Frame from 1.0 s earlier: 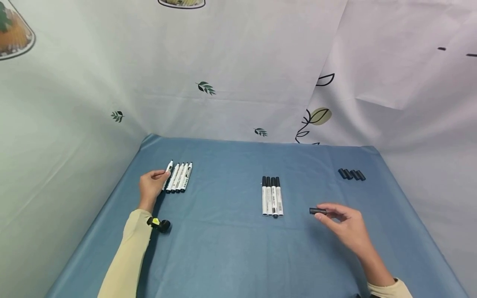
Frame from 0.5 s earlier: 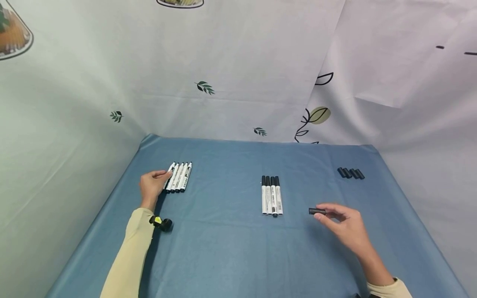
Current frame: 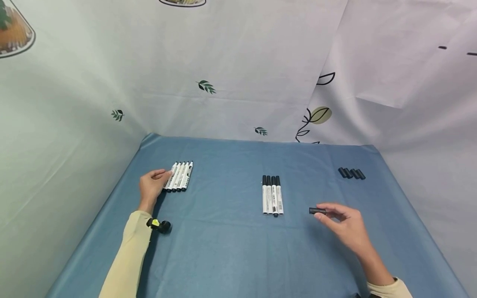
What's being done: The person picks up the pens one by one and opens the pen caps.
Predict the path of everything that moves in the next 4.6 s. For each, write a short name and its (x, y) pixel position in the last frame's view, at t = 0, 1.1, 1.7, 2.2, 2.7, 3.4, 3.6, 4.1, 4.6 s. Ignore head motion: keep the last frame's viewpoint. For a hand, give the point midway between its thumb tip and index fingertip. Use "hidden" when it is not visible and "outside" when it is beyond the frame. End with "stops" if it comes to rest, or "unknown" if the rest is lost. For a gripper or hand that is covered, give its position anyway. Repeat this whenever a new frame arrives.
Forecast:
black pen cap: (317, 211) (336, 186) (366, 167) (372, 168) (367, 169) (363, 172) stops
left hand: (161, 172) (187, 177) (190, 186) (191, 189) (191, 190) (192, 191) (193, 189) (207, 182) (237, 188)
right hand: (315, 213) (339, 188) (368, 168) (376, 169) (372, 171) (370, 172) (371, 170) (349, 172) (314, 195)

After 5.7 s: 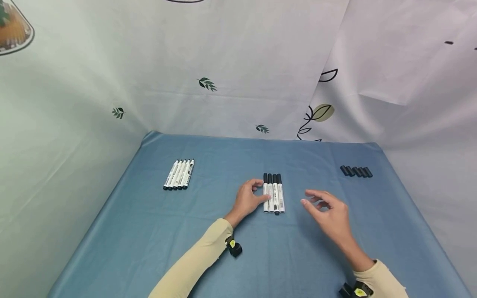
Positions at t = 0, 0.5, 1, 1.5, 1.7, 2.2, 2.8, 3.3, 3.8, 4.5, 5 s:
white marker pen: (265, 195) (261, 195) (258, 195) (251, 192) (254, 193) (255, 212) (250, 219) (249, 221) (249, 222) (251, 223) (247, 220)
black pen cap: (265, 178) (261, 178) (265, 177) (261, 172) (267, 180) (278, 204) (275, 214) (274, 217) (274, 219) (275, 221) (280, 215)
left hand: (264, 190) (260, 190) (256, 191) (251, 189) (253, 194) (255, 213) (253, 221) (253, 225) (253, 225) (253, 226) (249, 224)
right hand: (303, 199) (305, 199) (306, 198) (306, 198) (304, 196) (285, 202) (272, 217) (269, 221) (269, 223) (271, 224) (276, 220)

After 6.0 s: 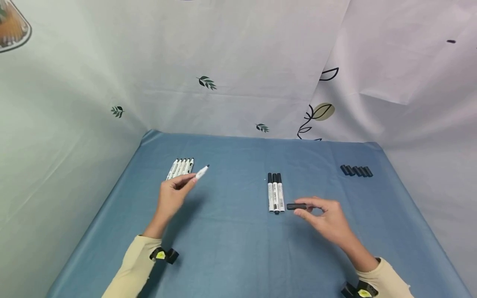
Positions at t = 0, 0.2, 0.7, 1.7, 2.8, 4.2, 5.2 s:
white marker pen: (194, 179) (175, 174) (162, 168) (167, 171) stops
black pen cap: (297, 206) (299, 206) (300, 210) (297, 209) (315, 192) (379, 166) (373, 170)
left hand: (190, 179) (176, 171) (155, 166) (160, 169) (171, 166) (192, 191) (193, 192)
right hand: (293, 210) (296, 209) (296, 213) (294, 213) (313, 196) (383, 167) (379, 169)

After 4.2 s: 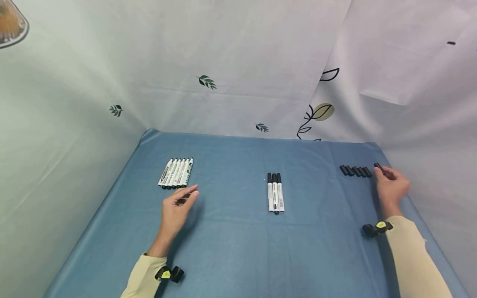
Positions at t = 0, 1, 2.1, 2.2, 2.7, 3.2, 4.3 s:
white marker pen: (271, 195) (271, 195) (271, 195) (271, 195) (271, 195) (271, 195) (254, 189)
left hand: (192, 191) (193, 193) (226, 181) (232, 183) (258, 187) (268, 194) (253, 190)
right hand: (382, 168) (378, 169) (344, 175) (336, 179) (308, 200) (300, 205) (302, 201)

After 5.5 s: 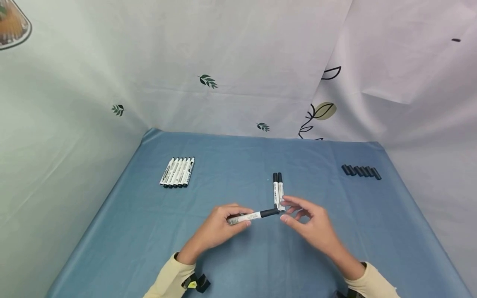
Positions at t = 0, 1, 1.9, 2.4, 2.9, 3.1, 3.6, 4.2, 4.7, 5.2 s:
white marker pen: (244, 218) (247, 224) (248, 225) (248, 225) (248, 226) (247, 227) (248, 228) (248, 226) (236, 216) (210, 191)
black pen cap: (270, 213) (272, 222) (273, 224) (273, 224) (273, 225) (272, 226) (273, 226) (281, 219) (289, 213) (293, 209)
left hand: (250, 222) (253, 229) (253, 229) (253, 230) (253, 231) (253, 231) (253, 232) (247, 231) (235, 218) (208, 192)
right hand: (280, 209) (268, 225) (267, 227) (268, 228) (268, 229) (268, 229) (268, 230) (278, 224) (287, 217) (291, 213)

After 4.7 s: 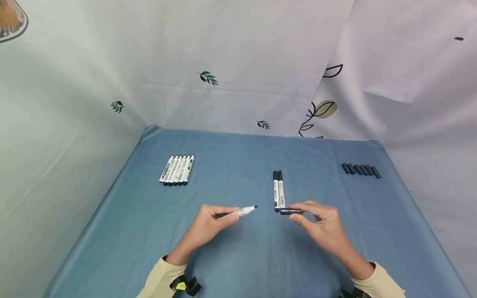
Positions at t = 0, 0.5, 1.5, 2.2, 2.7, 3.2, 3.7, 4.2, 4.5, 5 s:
white marker pen: (237, 214) (211, 190) (160, 160) (154, 166) (161, 167) (163, 168) (163, 168) (165, 165) stops
black pen cap: (291, 212) (294, 207) (300, 210) (298, 212) (298, 213) (297, 212) (296, 213) (298, 208) (301, 205) (313, 194)
left hand: (236, 217) (209, 191) (152, 159) (147, 162) (154, 163) (155, 166) (155, 166) (150, 162) (156, 161) (168, 175)
right hand: (288, 216) (292, 211) (299, 214) (296, 216) (296, 216) (296, 216) (295, 217) (297, 212) (300, 208) (312, 197)

